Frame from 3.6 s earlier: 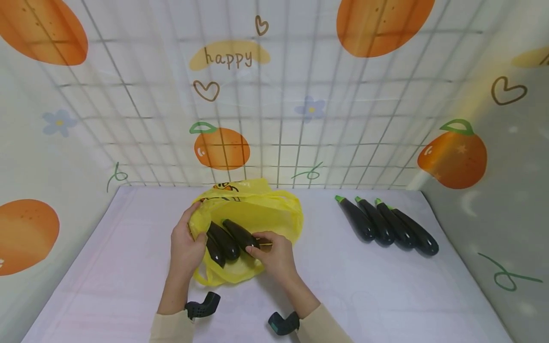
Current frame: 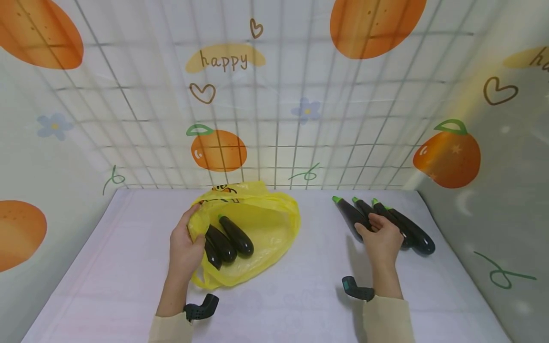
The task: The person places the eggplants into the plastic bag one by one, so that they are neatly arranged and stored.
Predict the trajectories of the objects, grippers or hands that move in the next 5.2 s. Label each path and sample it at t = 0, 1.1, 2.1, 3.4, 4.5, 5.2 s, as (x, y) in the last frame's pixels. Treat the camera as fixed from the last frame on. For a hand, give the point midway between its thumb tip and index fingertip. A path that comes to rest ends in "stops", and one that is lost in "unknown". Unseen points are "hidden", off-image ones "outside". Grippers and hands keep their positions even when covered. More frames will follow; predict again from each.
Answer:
dark purple eggplant: (353, 217) (349, 212) (344, 209) (344, 209) (340, 183) (320, 179)
right hand: (378, 218) (368, 222) (364, 221) (364, 217) (370, 197) (355, 195)

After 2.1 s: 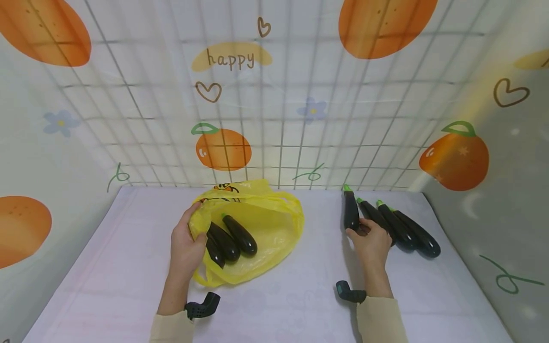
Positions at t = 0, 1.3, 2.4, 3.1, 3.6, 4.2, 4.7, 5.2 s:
dark purple eggplant: (351, 211) (352, 211) (352, 184) (335, 179) (318, 180) (280, 192) (250, 215) (244, 228)
right hand: (369, 222) (369, 218) (375, 199) (361, 196) (347, 198) (313, 209) (286, 226) (280, 234)

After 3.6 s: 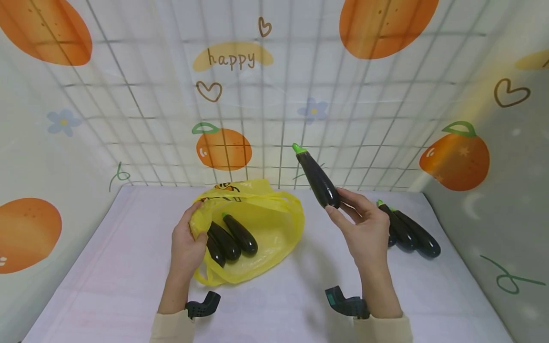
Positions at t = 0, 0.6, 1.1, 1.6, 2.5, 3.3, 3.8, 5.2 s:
dark purple eggplant: (319, 180) (281, 192) (250, 214) (245, 227) (257, 223) (255, 228) stops
right hand: (347, 198) (314, 209) (287, 225) (281, 233) (286, 230) (283, 234) (283, 235) (297, 220)

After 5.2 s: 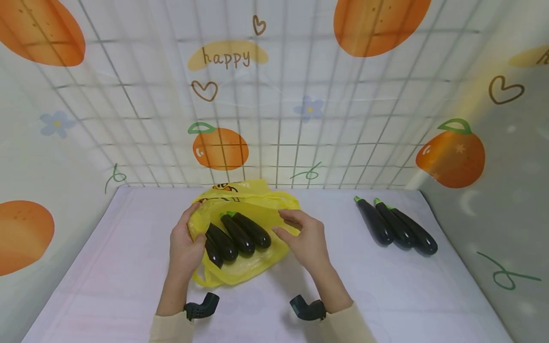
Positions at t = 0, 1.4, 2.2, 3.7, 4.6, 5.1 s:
dark purple eggplant: (375, 222) (375, 222) (375, 222) (376, 217) (365, 218) (367, 214)
right hand: (294, 219) (371, 203) (394, 214) (392, 222) (385, 225) (386, 222)

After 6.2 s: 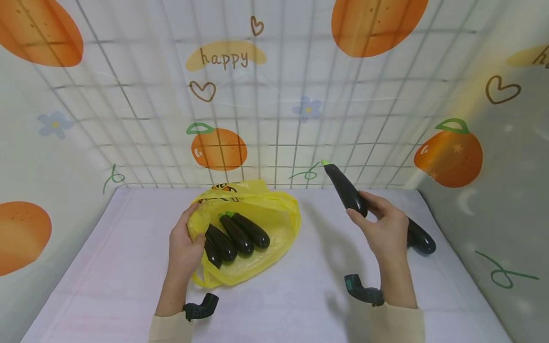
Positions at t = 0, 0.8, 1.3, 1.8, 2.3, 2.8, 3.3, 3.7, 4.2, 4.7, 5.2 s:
dark purple eggplant: (347, 191) (302, 194) (276, 205) (251, 222) (246, 228) (258, 222) (266, 220) (266, 220) (265, 221) stops
right hand: (369, 199) (329, 204) (304, 213) (281, 228) (276, 233) (285, 227) (290, 223) stops

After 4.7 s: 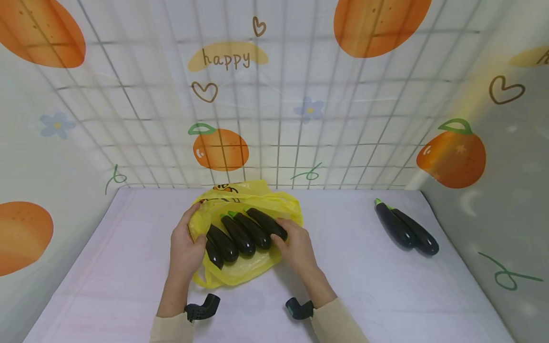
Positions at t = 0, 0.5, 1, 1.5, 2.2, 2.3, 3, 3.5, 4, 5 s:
right hand: (291, 225) (291, 224) (290, 224) (298, 219) (347, 204) (354, 203) (400, 210) (418, 221) (420, 227) (409, 228)

